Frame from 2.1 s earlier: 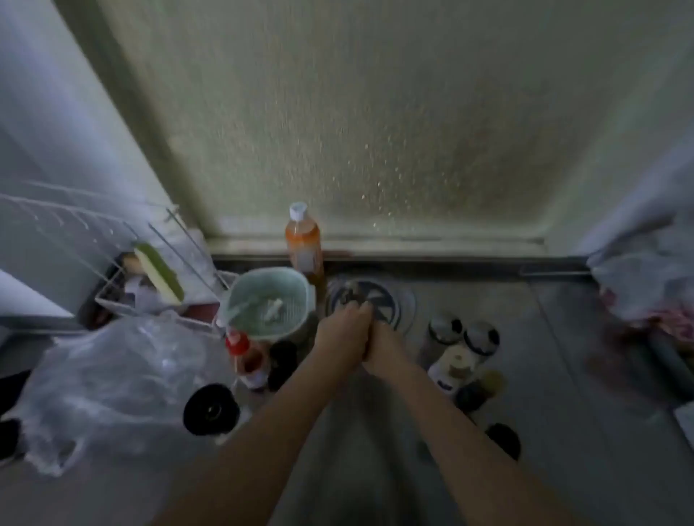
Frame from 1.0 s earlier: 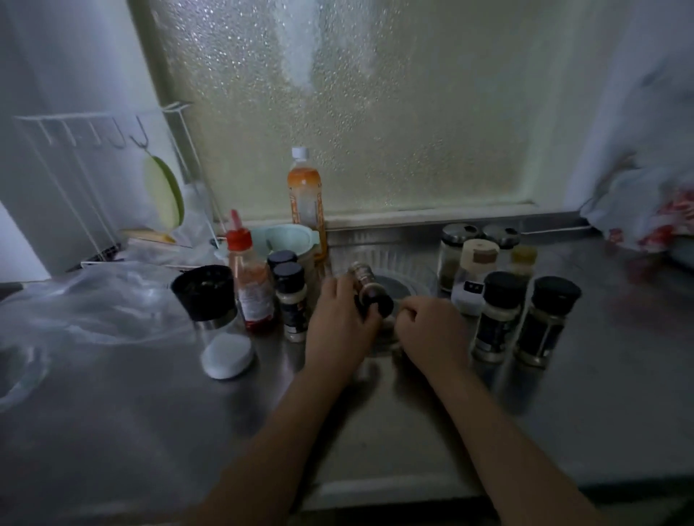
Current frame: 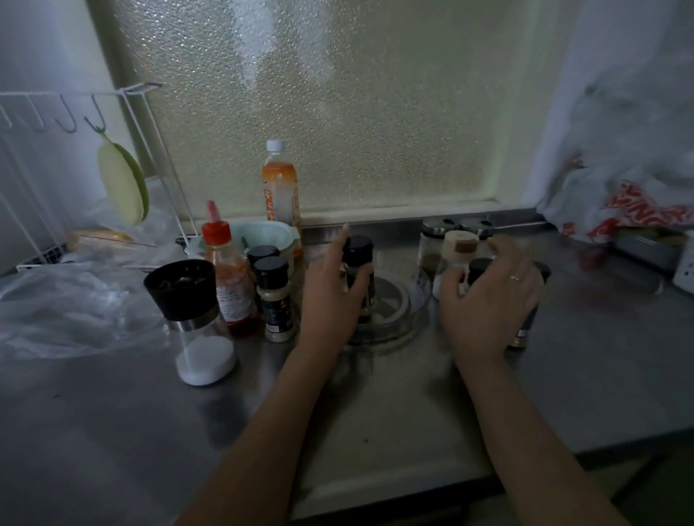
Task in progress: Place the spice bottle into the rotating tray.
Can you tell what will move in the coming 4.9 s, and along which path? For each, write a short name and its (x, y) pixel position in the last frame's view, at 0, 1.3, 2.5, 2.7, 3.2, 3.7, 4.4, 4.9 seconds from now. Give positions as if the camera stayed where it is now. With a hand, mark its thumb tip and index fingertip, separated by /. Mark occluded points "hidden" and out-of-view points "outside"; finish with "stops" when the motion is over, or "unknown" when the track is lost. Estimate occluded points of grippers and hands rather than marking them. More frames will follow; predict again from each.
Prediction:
clear rotating tray: (374, 304) (374, 304) (374, 303) (374, 306) (380, 320) stops
black-capped spice bottle: (360, 277) (370, 266) stops
black-capped pale spice bottle: (480, 277) (424, 259) (339, 235) stops
black-capped spice bottle with red and black label: (276, 299) (290, 285) (387, 220) stops
black-capped brown spice bottle: (527, 309) (527, 309) (538, 285) (499, 262) (347, 275) stops
beige-capped white shaker: (454, 260) (454, 260) (454, 260) (454, 260) (454, 260) (454, 260) (459, 266) (483, 245)
left hand: (368, 263)/(346, 225) (301, 297)/(276, 259) (332, 311)/(296, 292) (313, 300)/(290, 283) (308, 289)/(299, 279) (317, 281)/(317, 277) (312, 282)/(307, 281) (314, 291)/(330, 281)
right hand: (464, 269)/(496, 244) (425, 244)/(432, 229) (515, 267)/(573, 255) (468, 257)/(517, 235) (436, 255)/(446, 228) (447, 260)/(492, 240) (452, 257)/(472, 248) (480, 235)/(502, 226)

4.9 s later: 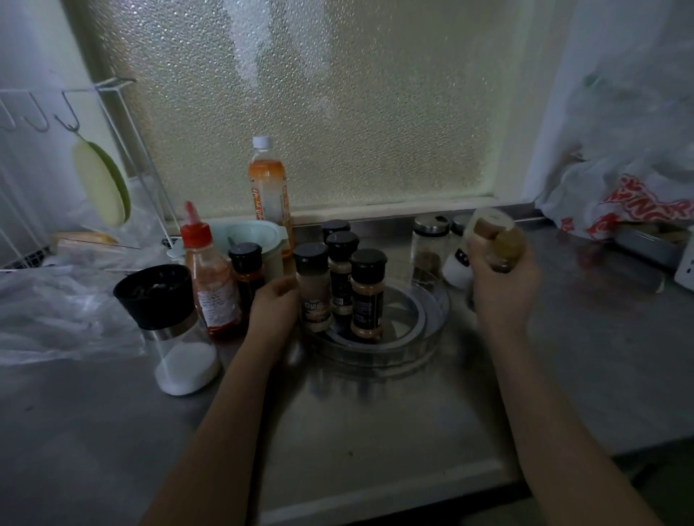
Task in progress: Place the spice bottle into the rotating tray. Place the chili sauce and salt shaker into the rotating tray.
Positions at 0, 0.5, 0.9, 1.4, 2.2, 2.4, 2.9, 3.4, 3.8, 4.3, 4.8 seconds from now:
black-capped red spice bottle: (247, 275) (247, 275) (247, 275) (247, 275) (247, 275) (247, 275) (247, 275) (247, 275) (247, 275) (237, 260) (227, 244)
beige-capped white shaker: (475, 245) (392, 258) (367, 262) stops
yellow-capped dark sauce bottle: (499, 266) (414, 275) (365, 304) stops
steel-lidded glass shaker with white powder: (461, 228) (461, 228) (461, 228) (463, 246) (400, 262) (385, 228) stops
steel-lidded glass shaker with brown powder: (428, 249) (428, 249) (428, 249) (428, 249) (428, 249) (427, 239) (471, 223) (420, 288) (413, 296) stops
glass salt grinder with black top: (171, 330) (171, 330) (171, 330) (171, 330) (171, 330) (171, 330) (171, 330) (171, 330) (171, 330) (181, 308) (156, 310)
red-capped chili sauce bottle: (210, 278) (210, 278) (210, 278) (210, 278) (210, 278) (210, 278) (210, 278) (210, 278) (210, 278) (193, 246) (190, 233)
left hand: (303, 293)/(319, 284) (306, 295)/(316, 278) (293, 281)/(297, 293) (278, 276)/(291, 294) (303, 282)/(305, 270) (303, 288)/(306, 273) (298, 292)/(296, 268) (323, 291)/(316, 261) (207, 285)/(167, 269) (213, 300)/(178, 315) (184, 280)/(147, 293)
right hand: (473, 234)/(496, 225) (378, 253)/(399, 235) (474, 235)/(465, 238) (440, 251)/(477, 233) (407, 240)/(405, 233) (433, 229)/(461, 211) (450, 222)/(480, 207) (399, 287)/(417, 263) (422, 267)/(434, 230) (204, 268)/(217, 231) (164, 230)/(198, 224)

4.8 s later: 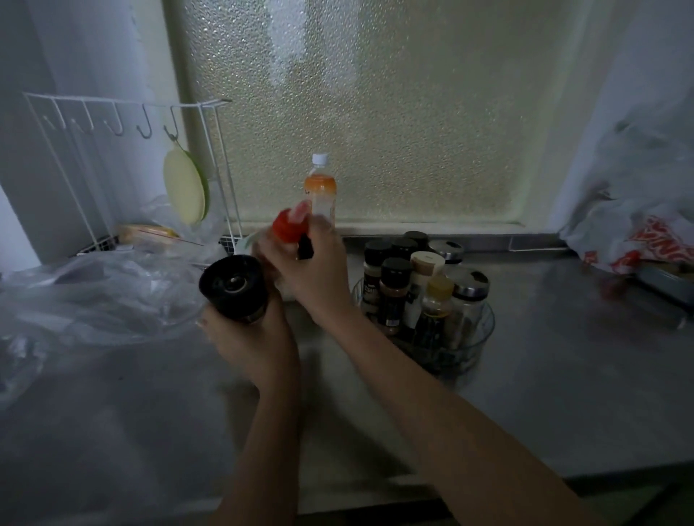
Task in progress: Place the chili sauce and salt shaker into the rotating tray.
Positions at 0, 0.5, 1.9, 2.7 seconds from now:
black-capped red spice bottle: (305, 249) (564, 281) (503, 296) (463, 263)
glass salt grinder with black top: (241, 302) (355, 247) (383, 269) (428, 258)
red-capped chili sauce bottle: (284, 239) (538, 245) (482, 262) hidden
left hand: (268, 277)/(230, 286) (382, 234)/(357, 226) (379, 257)/(378, 258) (473, 297)/(458, 263)
right hand: (262, 234)/(287, 231) (540, 223)/(550, 224) (521, 239)/(512, 245) (499, 211)/(479, 207)

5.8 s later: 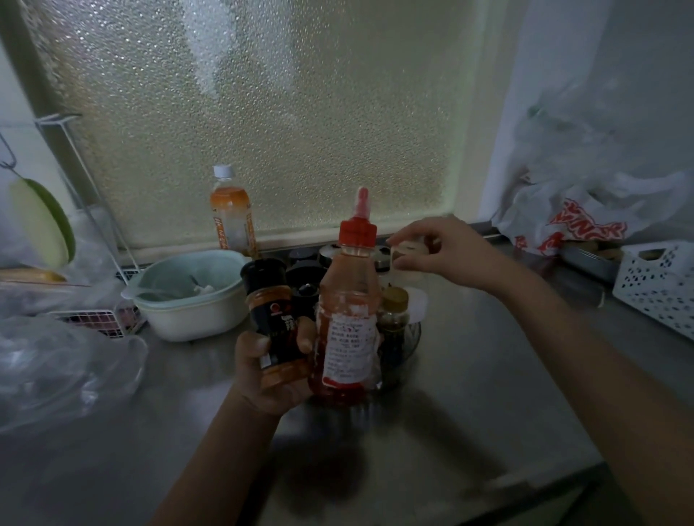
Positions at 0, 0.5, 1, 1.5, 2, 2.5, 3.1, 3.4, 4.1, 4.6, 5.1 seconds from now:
black-capped red spice bottle: hidden hidden (296, 329) (206, 288) (268, 292) (292, 299) (370, 359) (376, 376) (296, 338) (277, 329) (296, 341)
red-capped chili sauce bottle: hidden hidden (367, 327) (460, 240) (405, 278) (414, 274) (412, 293) (412, 299) (389, 316) stops
right hand: (391, 262)/(388, 245) (384, 275)/(377, 258) (365, 276)/(347, 280) (473, 196)/(468, 197) (417, 237)/(411, 233) (411, 242)/(419, 244) (391, 249)/(404, 256) (406, 252)/(415, 264) (387, 267)/(422, 228) (312, 315)/(273, 264) (291, 276)/(304, 227)

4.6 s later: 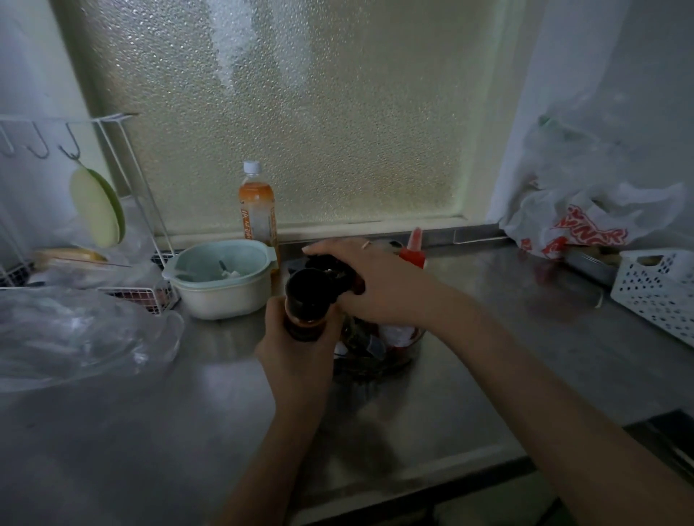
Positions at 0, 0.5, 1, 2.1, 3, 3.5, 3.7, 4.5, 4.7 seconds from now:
black-capped spice bottle with red and black label: (315, 254) (315, 254) (315, 254) (315, 254) (311, 319) (291, 324) (294, 326) (300, 320) (287, 322)
black-capped red spice bottle: (308, 305) (313, 323) (353, 281) (339, 319) stops
glass salt grinder with black top: (334, 278) (338, 258) (408, 206) (389, 183) (308, 223) (358, 271) (370, 292) (311, 258) (311, 258)
left hand: (338, 308)/(315, 299) (345, 321)/(317, 318) (369, 283)/(342, 287) (282, 226)/(326, 248) (264, 281)/(300, 273) (239, 284)/(275, 289) (246, 282)/(284, 289) (253, 274)/(287, 277) (238, 281)/(258, 270)
right hand: (335, 296)/(303, 251) (319, 261)/(331, 220) (386, 180)/(415, 140) (388, 148)/(419, 120) (293, 183)/(311, 171) (338, 242)/(357, 209) (352, 269)/(377, 236) (393, 366)/(385, 358) (358, 380)/(347, 352)

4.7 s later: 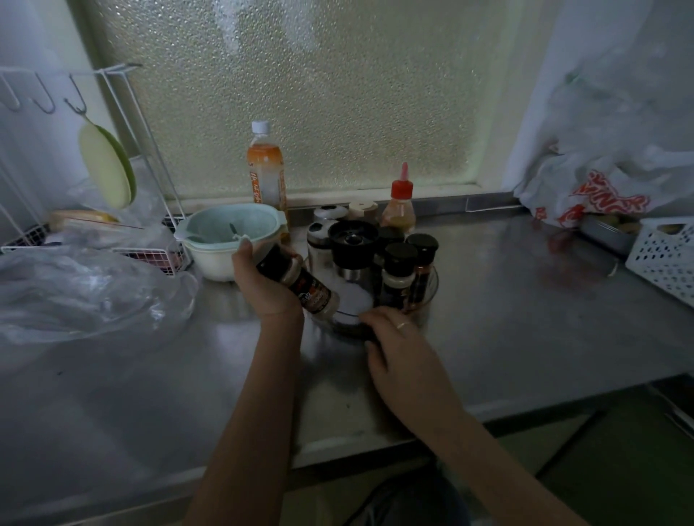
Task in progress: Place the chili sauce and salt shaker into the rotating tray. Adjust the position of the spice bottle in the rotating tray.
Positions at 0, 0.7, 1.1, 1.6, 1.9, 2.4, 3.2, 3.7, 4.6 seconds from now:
black-capped spice bottle with red and black label: (298, 281) (322, 289) (315, 267) (327, 270) (355, 248) (389, 207) (376, 220) stops
left hand: (249, 240)/(270, 230) (293, 257)/(315, 260) (330, 243)/(324, 258) (308, 243)/(328, 261) (319, 200)/(328, 211) (356, 258)/(334, 246) (319, 278)/(301, 275) (365, 296)/(327, 280) (333, 299)/(324, 309)
right hand: (368, 338)/(358, 312) (397, 294)/(386, 275) (376, 238)/(379, 226) (336, 292)/(307, 239) (347, 263)/(319, 214) (383, 215)/(373, 182) (365, 298)/(413, 254) (394, 294)/(414, 287) (384, 297)/(408, 294)

